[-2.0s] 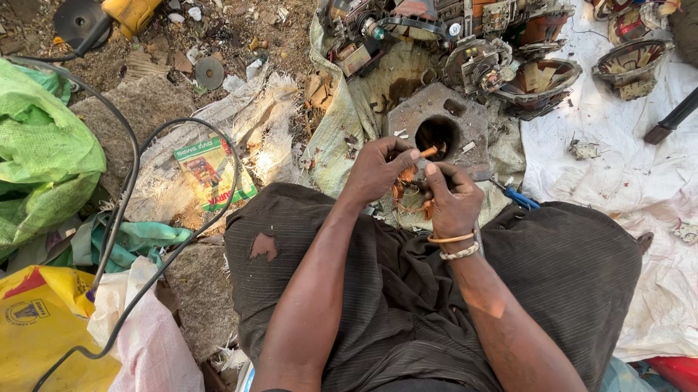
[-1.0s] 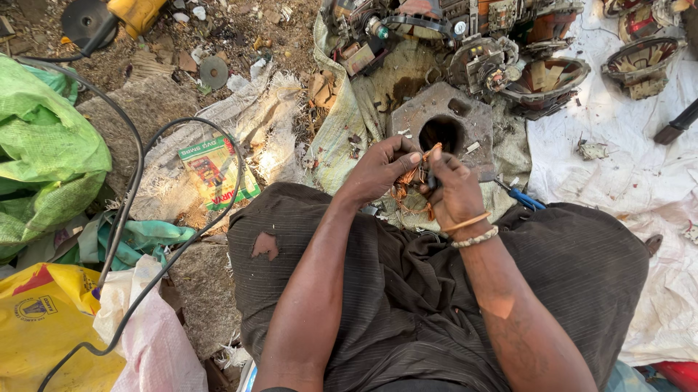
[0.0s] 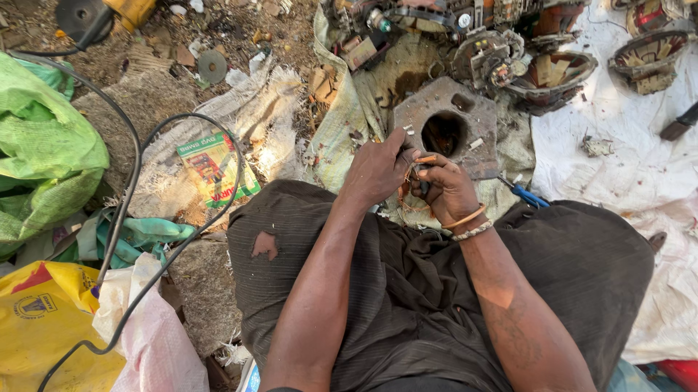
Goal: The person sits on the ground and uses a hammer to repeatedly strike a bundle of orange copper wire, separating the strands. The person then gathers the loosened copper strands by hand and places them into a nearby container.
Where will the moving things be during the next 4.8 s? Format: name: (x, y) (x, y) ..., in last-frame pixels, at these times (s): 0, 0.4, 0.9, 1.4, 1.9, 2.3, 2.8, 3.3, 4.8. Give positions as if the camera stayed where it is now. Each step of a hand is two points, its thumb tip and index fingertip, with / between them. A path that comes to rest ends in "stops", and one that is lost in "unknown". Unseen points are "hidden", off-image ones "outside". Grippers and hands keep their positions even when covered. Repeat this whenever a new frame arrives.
orange copper wire bundle: (416, 169) (398, 141) (375, 131) (333, 139) (409, 145) (420, 162) (424, 164) (420, 157) (409, 162)
left hand: (418, 151)/(405, 149) (391, 125)/(392, 132) (362, 115)/(366, 122) (371, 110)/(369, 109) (405, 145)/(404, 128) (409, 159)/(410, 153) (403, 158)/(407, 152) (409, 162)/(408, 157) (417, 176)/(399, 125)
right hand: (424, 168)/(416, 155) (425, 133)/(423, 135) (409, 168)/(410, 157) (233, 109)/(232, 36) (434, 167)/(436, 151) (431, 168)/(435, 154) (451, 157)/(456, 144) (414, 178)/(419, 163) (415, 182)/(418, 179)

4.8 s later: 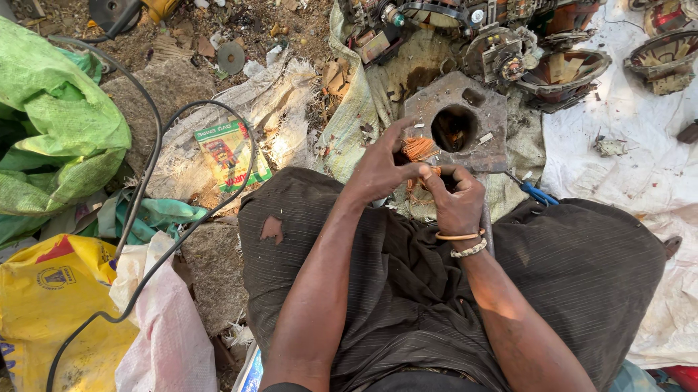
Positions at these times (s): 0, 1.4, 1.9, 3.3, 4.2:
orange copper wire bundle: (421, 155) (415, 141) (408, 129) (441, 154) (392, 124)
left hand: (429, 168)/(412, 118) (426, 150)/(413, 124) (405, 129)/(391, 109) (435, 171)/(428, 137) (409, 135)/(410, 136)
right hand: (427, 175)/(429, 173) (429, 175)/(423, 154) (430, 133)/(459, 73) (448, 128)/(444, 128) (409, 171)/(415, 172)

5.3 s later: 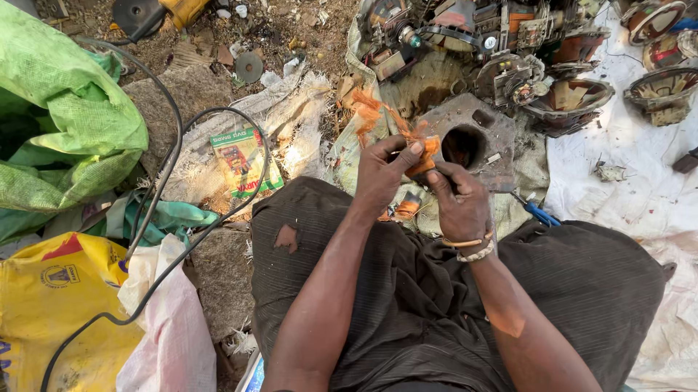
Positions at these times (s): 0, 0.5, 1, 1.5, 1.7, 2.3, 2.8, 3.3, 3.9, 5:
orange copper wire bundle: (412, 144) (418, 156) (424, 161) (431, 148) (432, 148) (433, 160) (440, 159) (432, 159) (425, 166) (433, 169)
left hand: (418, 149)/(424, 146) (422, 157)/(417, 168) (419, 159)/(422, 161) (441, 175)/(435, 159) (437, 170)/(432, 161) (437, 173)/(439, 160) (428, 174)/(432, 152) (423, 171)/(423, 151) (428, 176)/(431, 160) (442, 178)/(431, 146)
right hand: (428, 176)/(431, 165) (436, 170)/(433, 161) (437, 180)/(439, 165) (436, 180)/(450, 159) (438, 181)/(456, 158) (437, 186)/(463, 160) (440, 189)/(459, 162) (435, 187)/(444, 172) (432, 186)/(441, 174) (450, 177)/(453, 165)

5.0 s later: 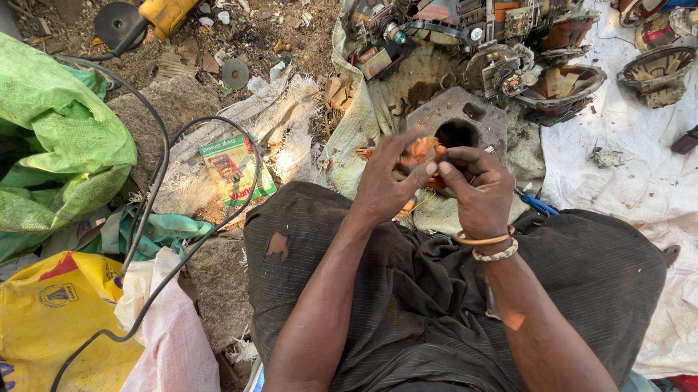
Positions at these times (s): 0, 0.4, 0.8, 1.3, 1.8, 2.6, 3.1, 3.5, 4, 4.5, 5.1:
orange copper wire bundle: (426, 159) (421, 175) (410, 179) (410, 183) (415, 178) (426, 174) (417, 165) (422, 163) (425, 165) (421, 166) (428, 179)
metal hammer: (491, 274) (491, 274) (491, 274) (491, 274) (491, 274) (491, 274) (487, 237) (472, 206) (450, 184) (489, 236) (482, 270)
left hand: (435, 169)/(423, 136) (426, 159)/(426, 155) (411, 148)/(418, 146) (419, 154)/(425, 152) (425, 162)/(430, 151) (429, 171)/(437, 156) (409, 158)/(403, 146) (410, 160)/(407, 147) (412, 160)/(408, 148) (415, 162)/(408, 150) (437, 177)/(428, 171)
right hand: (444, 167)/(447, 154) (444, 169)/(445, 163) (429, 191)/(428, 184) (422, 187)/(423, 180) (429, 180)/(433, 167) (451, 160)/(450, 158) (473, 202)/(497, 190) (462, 201)/(482, 170) (444, 189)/(460, 150) (483, 211)/(486, 193) (445, 175)/(442, 166)

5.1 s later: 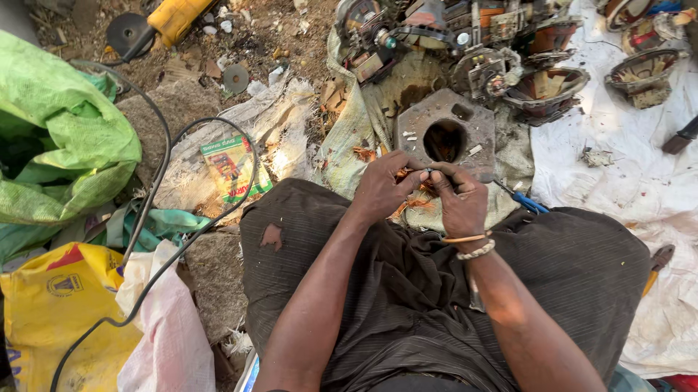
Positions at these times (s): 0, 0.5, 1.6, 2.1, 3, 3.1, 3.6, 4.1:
orange copper wire bundle: (417, 180) (420, 188) (416, 180) (419, 194) (412, 180) (414, 180) (435, 166) (409, 152)
left hand: (424, 177)/(417, 172) (426, 185)/(420, 183) (415, 161)/(414, 157) (425, 167)/(417, 164) (414, 174)/(407, 167) (414, 181)/(409, 168) (424, 162)/(415, 161) (414, 146)/(414, 141)
right hand: (432, 175)/(430, 167) (435, 182)/(432, 175) (435, 175)/(432, 170) (423, 181)/(422, 173) (428, 166)/(415, 162) (444, 160)/(414, 164) (487, 118)/(459, 110) (400, 142)/(414, 107)

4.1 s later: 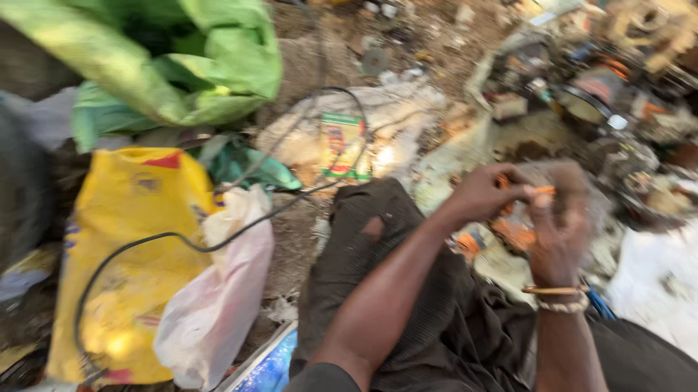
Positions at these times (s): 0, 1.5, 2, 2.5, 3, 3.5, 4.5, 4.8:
orange copper wire bundle: (526, 199) (510, 223) (512, 203) (502, 208) (501, 204) (499, 207) (520, 225) (524, 221)
metal hammer: hidden hidden (551, 319) (552, 294) (547, 259) (551, 271) hidden hidden
left hand: (528, 195)/(527, 189) (525, 198)/(522, 160) (520, 206)/(515, 201) (496, 218)/(506, 189) (492, 216)/(505, 194) (483, 212)/(506, 192) (529, 223)/(525, 221) (529, 216)/(528, 215)
right hand: (535, 188)/(561, 160) (522, 219)/(536, 199) (553, 223)/(561, 210) (540, 268)/(534, 255) (525, 247)/(550, 223) (531, 259)/(555, 240) (535, 230)/(541, 220) (559, 227)/(565, 223)

